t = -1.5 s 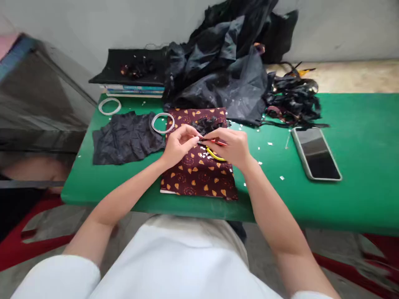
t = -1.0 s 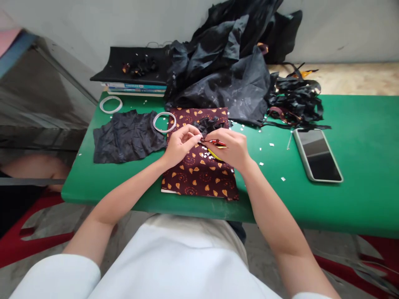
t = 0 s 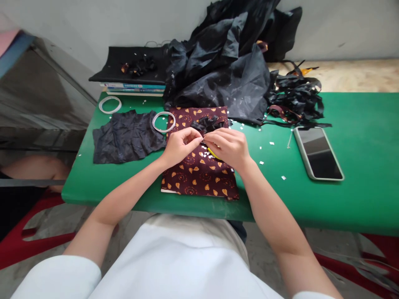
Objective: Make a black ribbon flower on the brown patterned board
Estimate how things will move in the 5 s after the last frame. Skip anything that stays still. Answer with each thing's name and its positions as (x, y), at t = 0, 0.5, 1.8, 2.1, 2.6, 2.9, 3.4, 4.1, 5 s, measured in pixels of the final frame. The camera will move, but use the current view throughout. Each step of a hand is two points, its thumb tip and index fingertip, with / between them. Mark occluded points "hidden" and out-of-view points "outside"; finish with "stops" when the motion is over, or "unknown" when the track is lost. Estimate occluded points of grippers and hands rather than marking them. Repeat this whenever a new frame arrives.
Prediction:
red and yellow scissors: (213, 149) (213, 150) hidden hidden (231, 137) stops
left hand: (202, 138)/(201, 140) (201, 139)/(198, 142) (199, 145)/(198, 147) (197, 145)/(197, 146) (200, 140)/(196, 143) (199, 139)/(199, 141) (201, 139)/(197, 140) (200, 140)/(200, 142) (198, 142)/(199, 144)
right hand: (205, 139)/(203, 141) (205, 140)/(204, 146) (202, 146)/(203, 152) (202, 140)/(201, 145) (202, 141)/(202, 143) (202, 140)/(203, 145) (206, 138)/(208, 146) (204, 141)/(205, 147) (203, 143)/(204, 148)

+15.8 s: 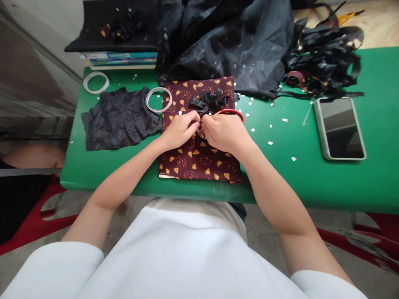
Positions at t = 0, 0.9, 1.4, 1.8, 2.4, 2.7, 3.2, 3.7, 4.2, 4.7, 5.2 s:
left hand: (196, 124)/(197, 127) (202, 117)/(197, 122) (204, 116)/(197, 122) (205, 117)/(196, 123) (203, 119)/(194, 125) (198, 121)/(194, 125) (206, 117)/(196, 120) (205, 116)/(197, 118) (203, 117)/(198, 116) (202, 116)/(197, 118) (200, 121)/(196, 120)
right hand: (204, 125)/(205, 126) (207, 117)/(204, 121) (207, 117)/(204, 122) (205, 119)/(203, 125) (203, 122)/(202, 126) (202, 123)/(201, 127) (205, 115)/(204, 121) (204, 117)/(204, 123) (203, 118)/(203, 124) (204, 120)/(203, 125) (203, 123)/(203, 126)

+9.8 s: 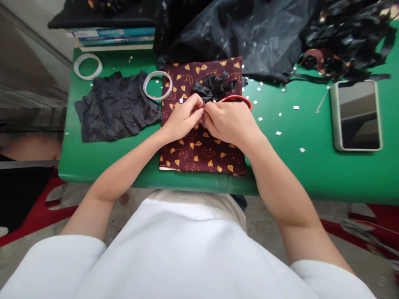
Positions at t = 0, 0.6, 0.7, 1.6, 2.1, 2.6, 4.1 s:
left hand: (207, 107)/(204, 111) (207, 110)/(204, 112) (207, 112)/(204, 114) (204, 108)/(205, 112) (205, 105)/(203, 109) (204, 101)/(205, 103) (202, 107)/(203, 100)
right hand: (207, 113)/(207, 116) (206, 115)/(206, 118) (205, 116)/(206, 118) (206, 113)/(208, 114) (207, 108)/(205, 114) (204, 101)/(200, 115) (207, 101)/(202, 112)

